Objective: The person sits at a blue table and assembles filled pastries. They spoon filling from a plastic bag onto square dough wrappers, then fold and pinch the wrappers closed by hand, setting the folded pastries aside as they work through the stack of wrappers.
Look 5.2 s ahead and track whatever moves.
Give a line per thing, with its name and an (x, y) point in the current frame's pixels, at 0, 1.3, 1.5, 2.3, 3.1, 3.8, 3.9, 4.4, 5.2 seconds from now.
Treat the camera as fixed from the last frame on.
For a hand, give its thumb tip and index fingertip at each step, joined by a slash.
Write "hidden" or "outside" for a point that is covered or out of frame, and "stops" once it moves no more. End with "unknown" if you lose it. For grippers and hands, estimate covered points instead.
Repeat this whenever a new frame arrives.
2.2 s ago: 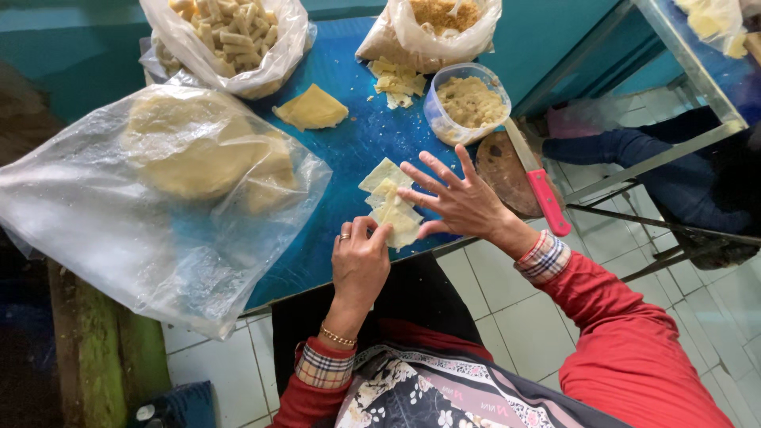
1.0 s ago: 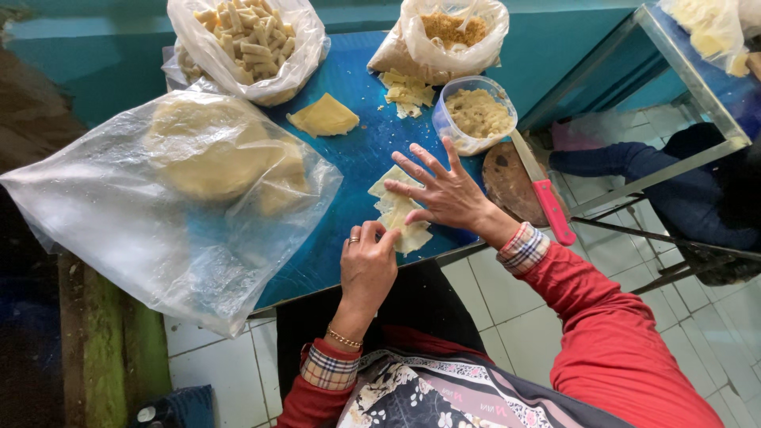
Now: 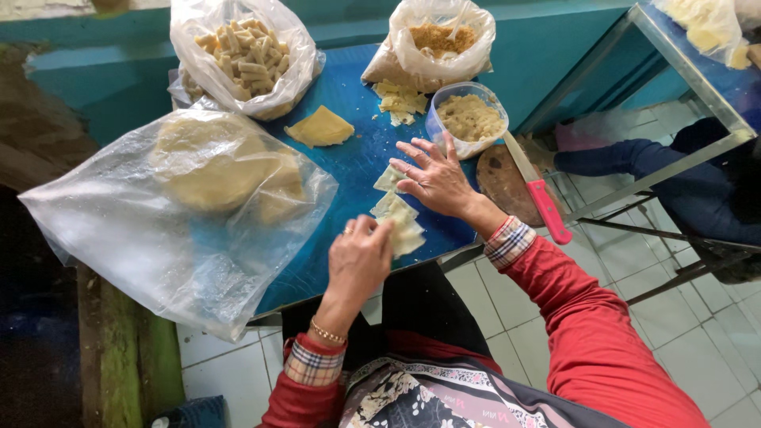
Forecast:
square dough wrapper: (390, 208) (390, 208) (390, 208) (376, 198) (383, 204) (395, 203) (397, 210) stops
left hand: (385, 238)/(390, 223) (370, 199)/(383, 184) (374, 196)/(381, 185) (356, 193)/(364, 183) (365, 208)/(378, 196) (359, 213)/(371, 201) (360, 213)/(371, 200) (369, 229)/(379, 218) (374, 248)/(381, 239)
right hand: (399, 184)/(393, 162) (398, 163)/(402, 161) (426, 133)/(428, 132) (378, 203)/(378, 193) (386, 207)/(386, 204) (389, 187)/(387, 182) (397, 180)/(393, 170) (466, 51)/(461, 50) (448, 50)/(450, 48)

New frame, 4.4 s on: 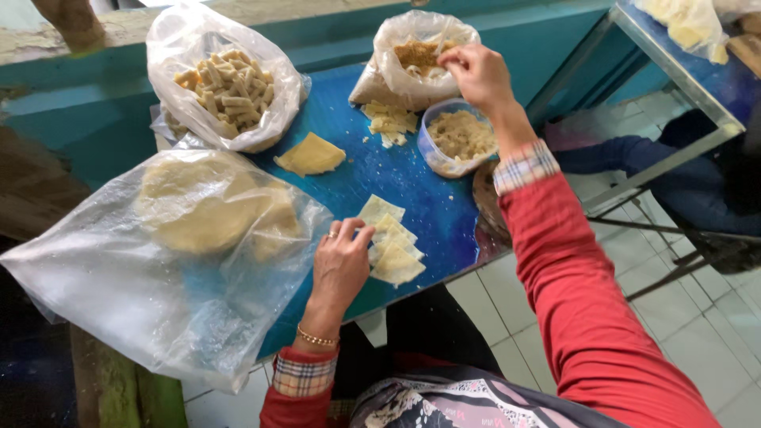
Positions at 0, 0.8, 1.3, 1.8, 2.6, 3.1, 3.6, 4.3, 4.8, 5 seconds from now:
small plastic spoon: hidden hidden (446, 58) (459, 43) (460, 42) (465, 43) (466, 39) (456, 53) (448, 63) (446, 66)
left hand: (361, 245)/(370, 233) (368, 264)/(373, 254) (365, 267)/(373, 257) (364, 267)/(372, 257) (365, 265)/(371, 257) (366, 267)/(372, 259) (369, 266)/(374, 257) (367, 268)/(373, 257) stops
right hand: (446, 60)/(441, 59) (428, 59)/(429, 56) (457, 65)/(454, 66) (418, 72)/(435, 78) (438, 87)/(448, 76) (422, 91)/(445, 70) (426, 77)/(439, 68) (425, 44)/(429, 36) (421, 48)/(419, 52) (426, 37)/(431, 28)

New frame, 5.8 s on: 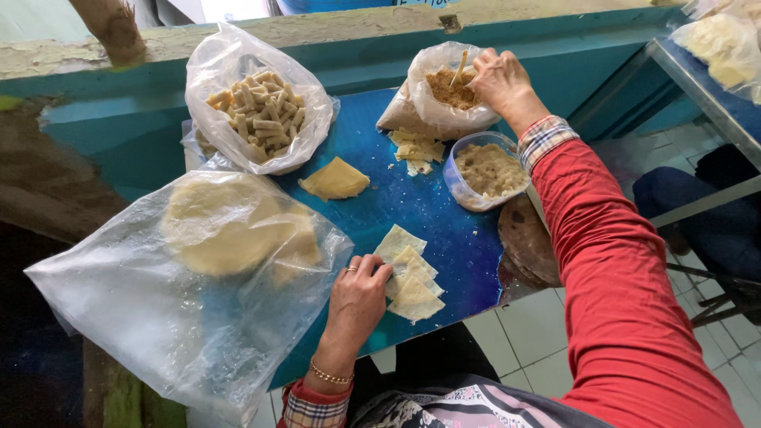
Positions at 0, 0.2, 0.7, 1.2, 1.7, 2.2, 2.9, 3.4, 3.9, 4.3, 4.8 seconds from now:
small plastic spoon: (471, 77) (472, 75) (468, 75) (448, 95) (459, 86) (472, 77) (429, 245) (414, 268) (436, 262) (488, 89) (466, 88)
left hand: (379, 280)/(388, 270) (380, 280)/(389, 270) (378, 279)/(387, 269) (375, 273)/(384, 261) (372, 268)/(382, 257) (374, 261)/(383, 252) (376, 287)/(387, 273) (382, 292)/(399, 271) (384, 304)/(396, 286) (393, 310)/(403, 293) (392, 301)/(397, 286)
right hand: (490, 84)/(490, 84) (482, 81)/(483, 87) (484, 71)/(486, 71) (451, 87)/(451, 86) (435, 84)/(435, 85) (475, 61)/(477, 63) (446, 235)/(445, 234) (425, 267)/(423, 262) (454, 254)/(450, 252) (511, 90)/(511, 95) (477, 98)/(471, 94)

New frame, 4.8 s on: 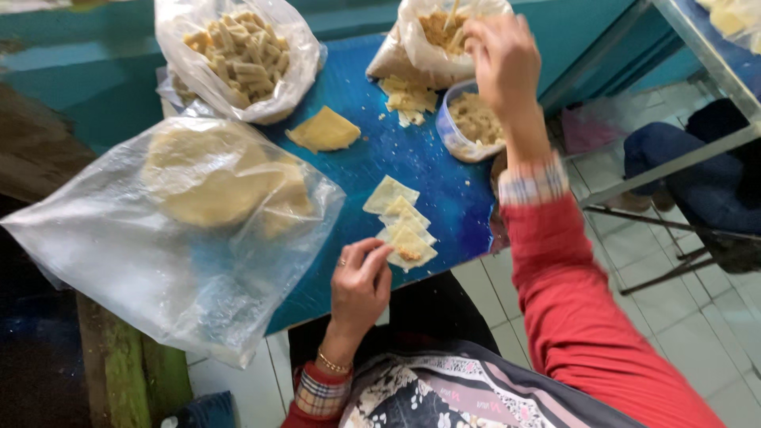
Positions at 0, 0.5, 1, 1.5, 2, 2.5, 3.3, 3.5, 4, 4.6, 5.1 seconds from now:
square dough wrapper: (410, 248) (401, 244) (401, 243) (396, 246) (398, 239) (396, 237) (395, 234) (397, 233) (398, 228) (400, 206) (225, 17)
left hand: (383, 262)/(388, 247) (375, 250)/(369, 247) (384, 254)/(382, 241) (381, 242)/(381, 240) (381, 231)/(372, 225) (382, 236)/(380, 234) (382, 225)/(380, 227) (382, 228)/(382, 224) (383, 234)/(388, 213) (396, 235)/(389, 205) (404, 241)/(399, 242)
right hand: (471, 48)/(466, 43) (416, 248)/(425, 242) (402, 253)/(407, 235) (393, 247)/(393, 239) (393, 243)/(394, 233) (392, 230)/(396, 225) (393, 232)/(397, 228) (394, 225)/(396, 222) (395, 235)/(394, 212) (405, 207)/(406, 199) (256, 15)/outside

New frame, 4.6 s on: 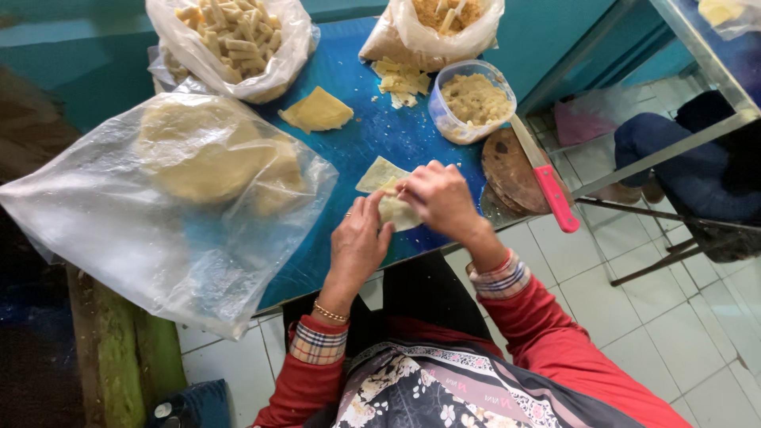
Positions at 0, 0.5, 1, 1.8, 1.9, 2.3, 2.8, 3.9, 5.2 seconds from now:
square dough wrapper: (394, 190) (224, 2) hidden hidden hidden hidden hidden hidden hidden
small plastic spoon: (449, 19) (449, 19) (462, 15) (478, 10) (479, 6) (465, 11) (410, 201) (401, 209) (426, 129)
left hand: (390, 224)/(383, 194) (398, 230)/(393, 231) (413, 244)/(405, 245) (398, 224)/(392, 228) (395, 221)/(389, 225) (390, 219)/(387, 220) (379, 219)/(385, 199) (369, 225)/(372, 214) (376, 217)/(373, 208)
right hand: (399, 196)/(400, 188) outside (467, 24)/(470, 18) outside/(490, 4) outside/(492, 1) (476, 12)/(473, 17) (426, 189)/(426, 189) (426, 210)/(417, 201) (451, 124)/(446, 127)

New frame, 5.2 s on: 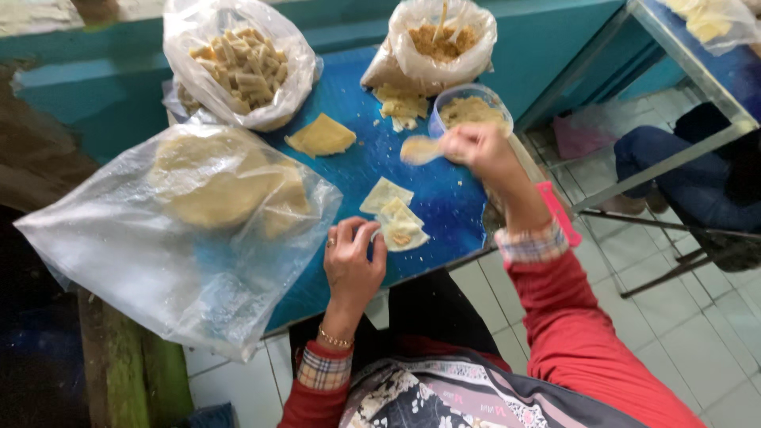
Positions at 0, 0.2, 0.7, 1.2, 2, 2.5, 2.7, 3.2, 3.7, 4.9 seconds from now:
small plastic spoon: (426, 149) (415, 218) (400, 227) (410, 223) hidden hidden hidden hidden hidden hidden
left hand: (379, 235)/(376, 226) (384, 239)/(386, 224) (382, 251)/(389, 234) (369, 244)/(367, 238) (389, 257)/(380, 251) (373, 241)/(372, 234) (369, 236)/(367, 230) (367, 235)/(361, 236) (376, 239)/(369, 240) (380, 253)/(378, 249)
right hand: (450, 142)/(446, 145) (434, 209)/(431, 207) (423, 229)/(413, 219) (429, 217)/(426, 213) (431, 56)/(431, 44) (415, 243)/(421, 232) (410, 240)/(417, 232) (405, 232)/(409, 227) (408, 235)/(412, 233) (392, 251)/(394, 246)

